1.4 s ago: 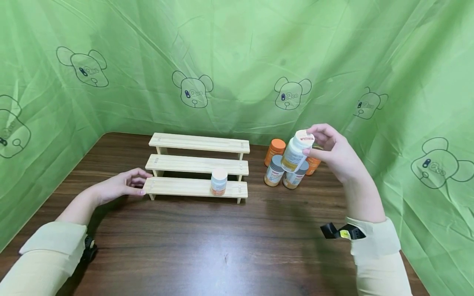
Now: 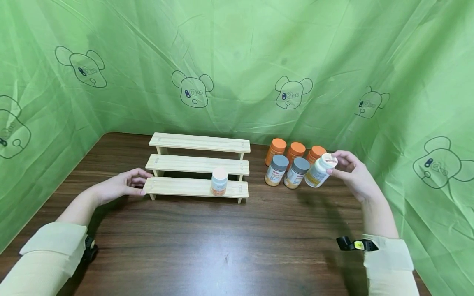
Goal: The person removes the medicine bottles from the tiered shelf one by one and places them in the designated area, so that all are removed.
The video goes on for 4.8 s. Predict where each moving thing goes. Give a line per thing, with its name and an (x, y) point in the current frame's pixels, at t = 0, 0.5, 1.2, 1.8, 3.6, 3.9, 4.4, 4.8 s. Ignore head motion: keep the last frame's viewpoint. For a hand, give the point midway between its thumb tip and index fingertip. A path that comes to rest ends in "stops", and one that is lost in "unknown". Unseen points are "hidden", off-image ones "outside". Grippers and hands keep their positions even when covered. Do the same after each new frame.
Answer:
right hand: (331, 164) (330, 167) (326, 171) (325, 172) (323, 150) (316, 147) (301, 146) (283, 148)

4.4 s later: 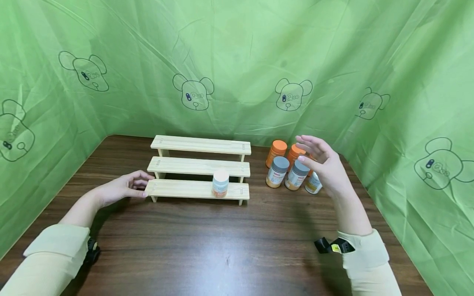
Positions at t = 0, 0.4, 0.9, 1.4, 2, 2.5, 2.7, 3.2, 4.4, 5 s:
small bottle with pale pink cap and orange label: (221, 183) (221, 183) (221, 183) (221, 183) (221, 183) (220, 183) (220, 183) (220, 183) (244, 188) (265, 190)
right hand: (301, 147) (284, 150) (262, 155) (244, 160) (227, 171) (218, 176) (216, 178) (216, 179) (242, 184) (265, 188)

